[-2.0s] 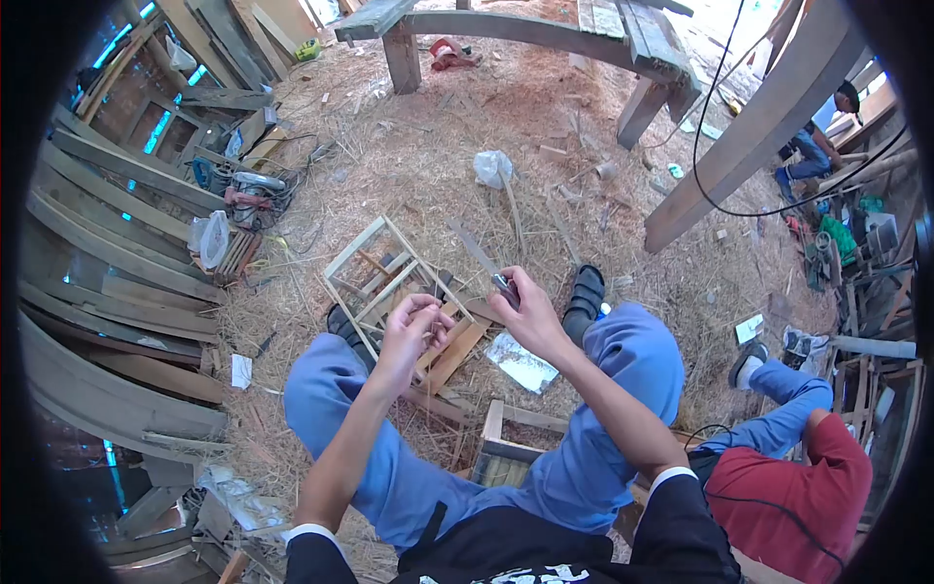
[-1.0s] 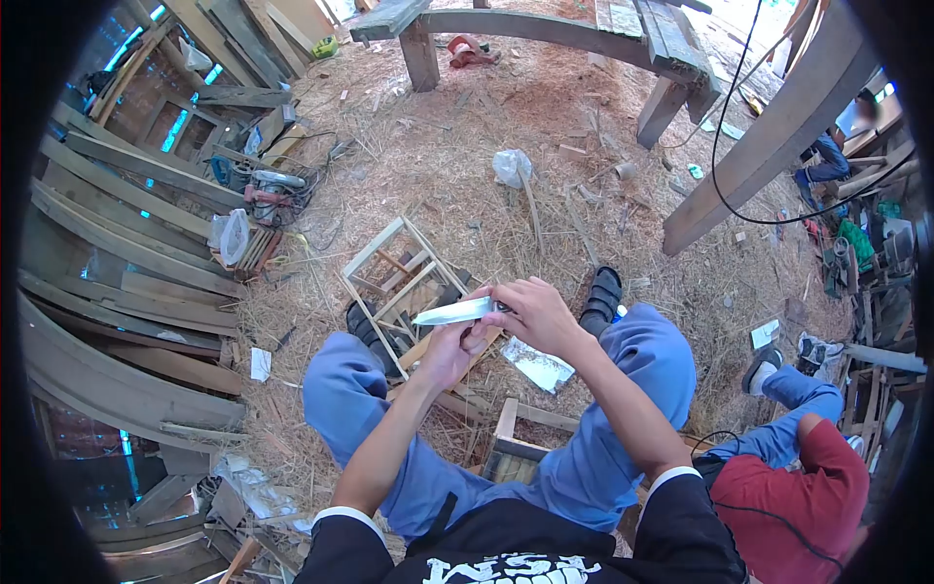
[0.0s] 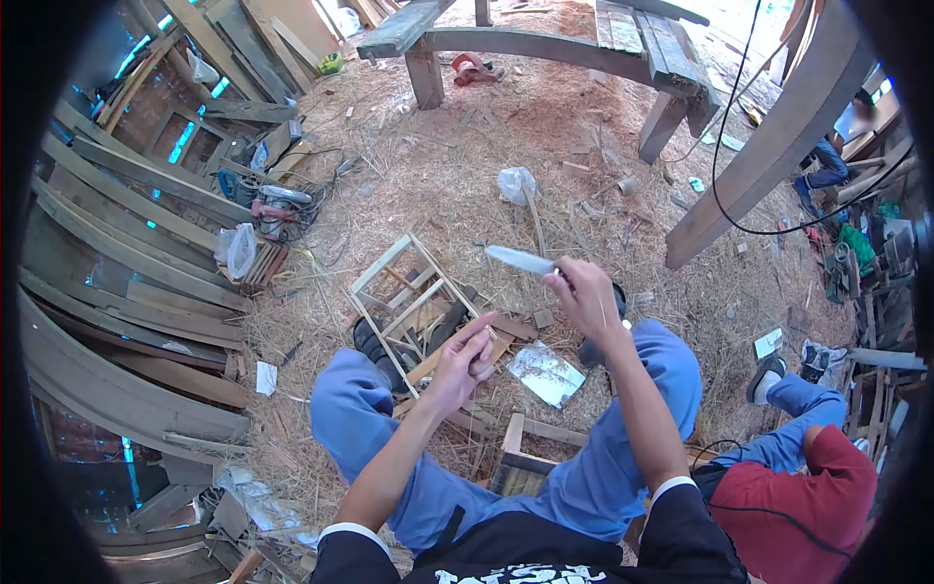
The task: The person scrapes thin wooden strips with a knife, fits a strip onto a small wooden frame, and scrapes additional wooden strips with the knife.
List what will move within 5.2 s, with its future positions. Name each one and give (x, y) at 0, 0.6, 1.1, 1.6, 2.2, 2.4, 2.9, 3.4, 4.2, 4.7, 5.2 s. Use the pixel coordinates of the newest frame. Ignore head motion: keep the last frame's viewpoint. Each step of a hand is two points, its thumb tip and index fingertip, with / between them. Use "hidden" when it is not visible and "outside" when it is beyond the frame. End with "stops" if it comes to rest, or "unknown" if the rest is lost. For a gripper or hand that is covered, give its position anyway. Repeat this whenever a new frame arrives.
steel knife with dark handle: (534, 264) (497, 300) (473, 328) (517, 261) (433, 335) (436, 349) (466, 333) (518, 323) (457, 344) (459, 296) (453, 300)
thin wooden strip: (482, 330) (476, 332) (475, 329) (474, 326) (440, 352) (445, 352) (460, 352) (500, 346) hidden hidden hidden
left hand: (484, 334)/(494, 312) (480, 338)/(494, 315) (473, 327)/(485, 302) (472, 340)/(487, 311) (438, 348)/(449, 317) (436, 345)/(447, 316) (462, 341)/(468, 309) (506, 332)/(518, 304) (459, 337)/(473, 306) (454, 297)/(468, 272) (458, 300)/(467, 281)
right hand: (546, 277)/(558, 277) (514, 309)/(526, 298) (488, 338)/(500, 320) (530, 276)/(547, 278) (447, 347)/(465, 327) (449, 360)/(468, 341) (481, 341)/(504, 326) (527, 329)/(556, 317) (469, 357)/(495, 329) (468, 305)/(495, 286) (463, 314)/(487, 292)

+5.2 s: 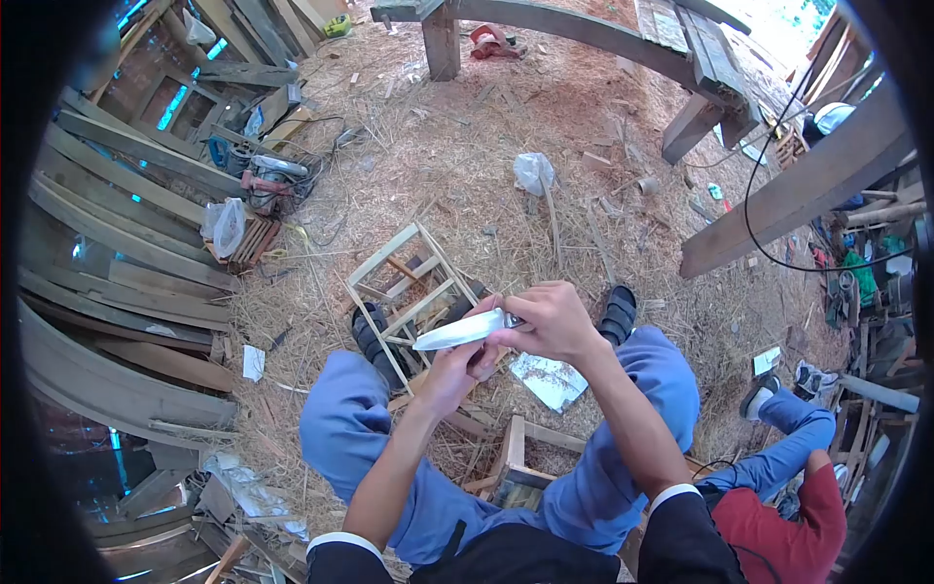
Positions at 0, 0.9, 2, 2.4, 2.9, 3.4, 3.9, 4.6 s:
steel knife with dark handle: (479, 327) (525, 333) (498, 345) (492, 345) (553, 319) (615, 275) (509, 340) (554, 290)
thin wooden strip: hidden hidden hidden hidden (501, 349) (536, 337) (493, 358) (500, 346)
left hand: (484, 326)/(492, 299) (522, 338)/(540, 307) (494, 348)/(510, 316) (489, 346)/(509, 314) (508, 341)/(526, 310) (533, 348)/(553, 316) (500, 344)/(510, 314) (502, 355)/(519, 328)
right hand: (491, 345)/(518, 318) (534, 354)/(556, 324) (507, 360)/(544, 338) (501, 364)/(533, 332) (554, 338)/(593, 322) (616, 295)/(644, 306) (516, 359)/(551, 341) (556, 310)/(588, 306)

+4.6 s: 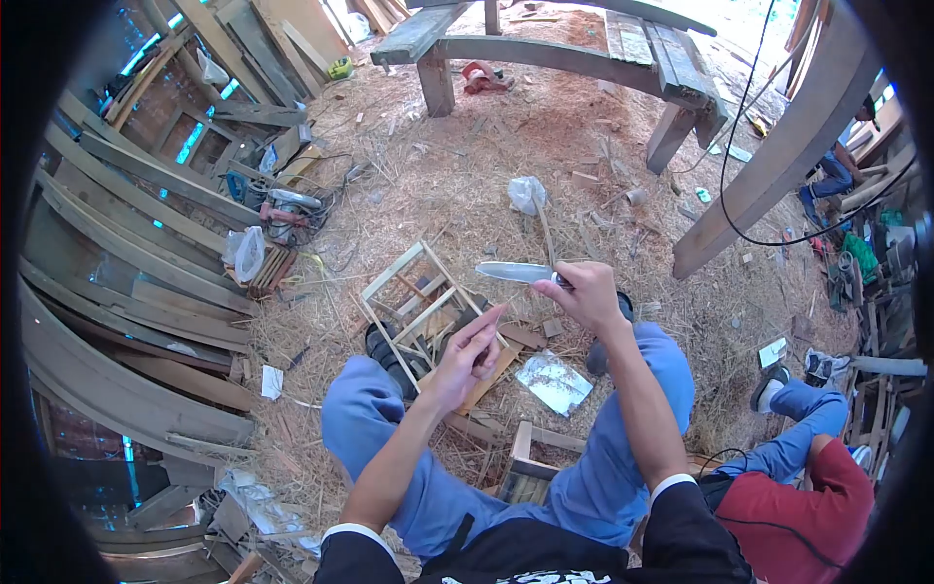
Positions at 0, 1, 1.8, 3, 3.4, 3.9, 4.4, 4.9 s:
steel knife with dark handle: (531, 273) (494, 316) (529, 313) (514, 307) (483, 330) (539, 276) (517, 325) (550, 301)
thin wooden strip: (489, 323) (489, 336) (493, 330) (473, 328) (478, 327) (484, 325) (506, 342) (520, 318)
left hand: (490, 328)/(504, 308) (492, 326)/(501, 329) (500, 329)/(511, 310) (480, 331)/(488, 309) (481, 334)/(492, 312) (487, 332)/(496, 310) (515, 330)/(523, 309) (523, 315)/(529, 296)
right hand: (533, 288)/(563, 286) (502, 329)/(533, 314) (533, 327)/(563, 319) (515, 322)/(548, 313) (488, 343)/(518, 324) (541, 293)/(568, 297) (524, 339)/(553, 326) (554, 315)/(585, 308)

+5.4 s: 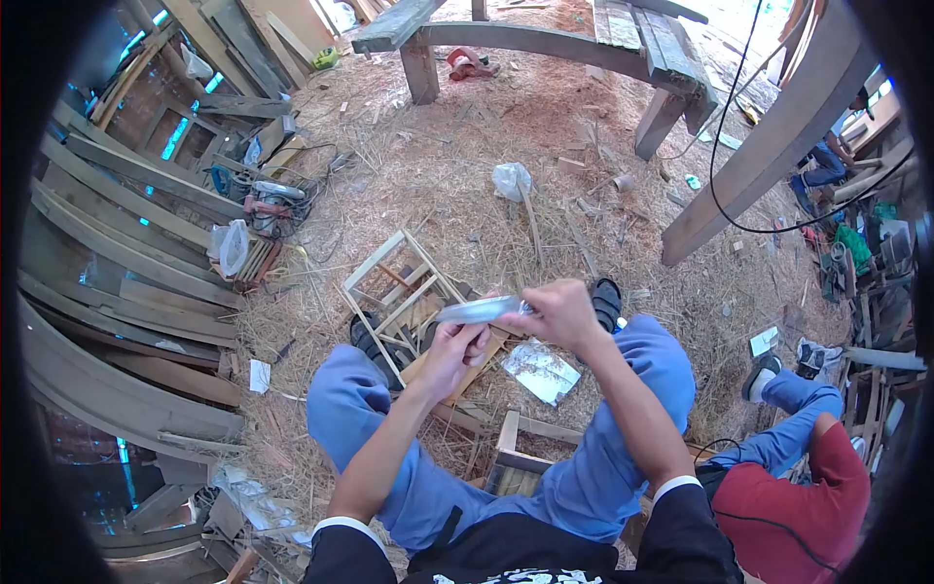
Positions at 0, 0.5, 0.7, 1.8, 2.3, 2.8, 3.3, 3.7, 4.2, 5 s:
steel knife with dark handle: (496, 307) (525, 278) (489, 311) (515, 297) (515, 307) (541, 257) (466, 307) (477, 316) (513, 258) (533, 257)
thin wooden strip: (476, 328) (476, 313) (480, 328) (487, 323) (497, 325) (487, 318) (467, 325) (470, 334) (473, 318) (488, 324)
left hand: (483, 318)/(494, 315) (478, 318)/(487, 296) (489, 314)/(498, 290) (486, 328)/(499, 308) (499, 319)/(512, 309) (487, 325)/(500, 304) (473, 317)/(480, 321) (475, 322)/(481, 326) (472, 319)/(483, 304) (490, 325)/(497, 310)
right hand: (502, 322)/(540, 313) (524, 293)/(560, 294) (497, 324)/(531, 313) (513, 314)/(549, 304) (517, 321)/(555, 310) (539, 273)/(572, 281) (476, 321)/(505, 310) (486, 332)/(516, 315) (514, 276)/(546, 278) (518, 278)/(520, 281)

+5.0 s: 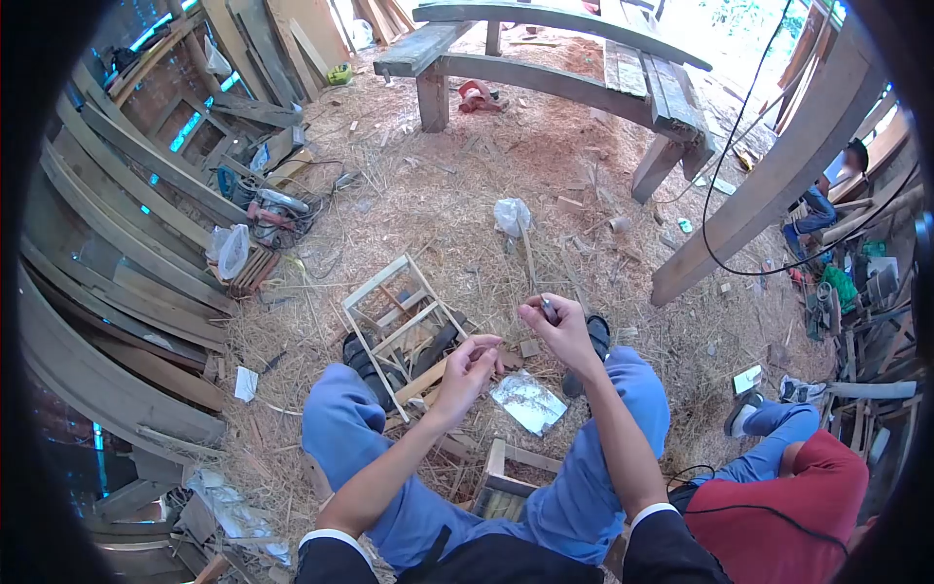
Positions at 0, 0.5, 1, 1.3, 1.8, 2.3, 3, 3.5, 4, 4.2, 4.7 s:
steel knife with dark handle: (539, 291) (511, 299) (494, 340) (498, 343) (530, 287) (473, 339) (494, 332) (514, 313) (525, 287) (534, 297) (480, 344)
thin wooden strip: (492, 350) (494, 336) (484, 354) (484, 351) (483, 344) (461, 355) (475, 349) (493, 348) (488, 345) (486, 351) (468, 361)
left hand: (495, 351)/(501, 338) (495, 340)/(502, 322) (493, 341)/(501, 321) (493, 341)/(505, 323) (478, 349)/(492, 327) (464, 346)/(473, 323) (480, 344)/(491, 335) (494, 351)/(501, 333) (490, 347)/(498, 331) (488, 353)/(499, 337) (476, 349)/(486, 329)
right hand: (524, 310)/(524, 312) (516, 316)/(518, 313) (503, 351)/(512, 336) (508, 353)/(520, 334) (533, 299)/(550, 296) (480, 352)/(502, 336) (502, 343)/(515, 326) (506, 328)/(509, 323) (513, 304)/(516, 306) (517, 309)/(522, 312) (489, 358)/(505, 342)

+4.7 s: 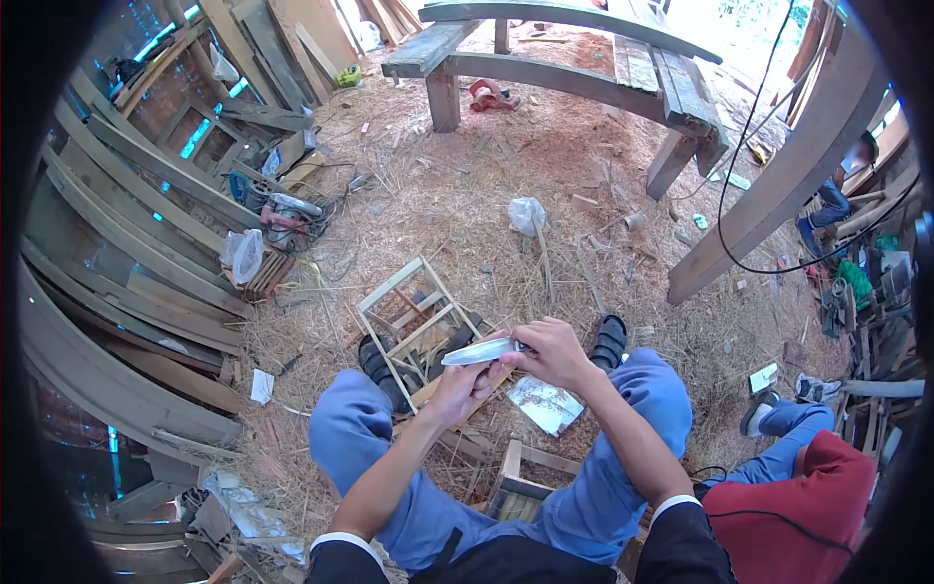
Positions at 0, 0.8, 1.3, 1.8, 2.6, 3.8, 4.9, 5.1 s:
steel knife with dark handle: (495, 349) (480, 358) (516, 346) (527, 335) (508, 345) (523, 305) (526, 347) (550, 314)
thin wooden strip: (483, 365) (487, 365) (490, 364) (493, 356) (476, 367) (482, 355) (505, 366) (515, 357)
left hand: (491, 354)/(501, 333) (478, 354)/(490, 337) (492, 351)/(505, 330) (494, 342)/(505, 321) (479, 362)/(490, 339) (487, 360)/(496, 337) (508, 356)/(520, 336) (513, 361)/(528, 347)
right hand: (503, 362)/(520, 346) (487, 372)/(508, 354) (522, 360)/(540, 342) (532, 350)/(552, 331) (515, 348)/(534, 334) (523, 324)/(541, 321) (532, 359)/(554, 343) (548, 331)/(571, 321)

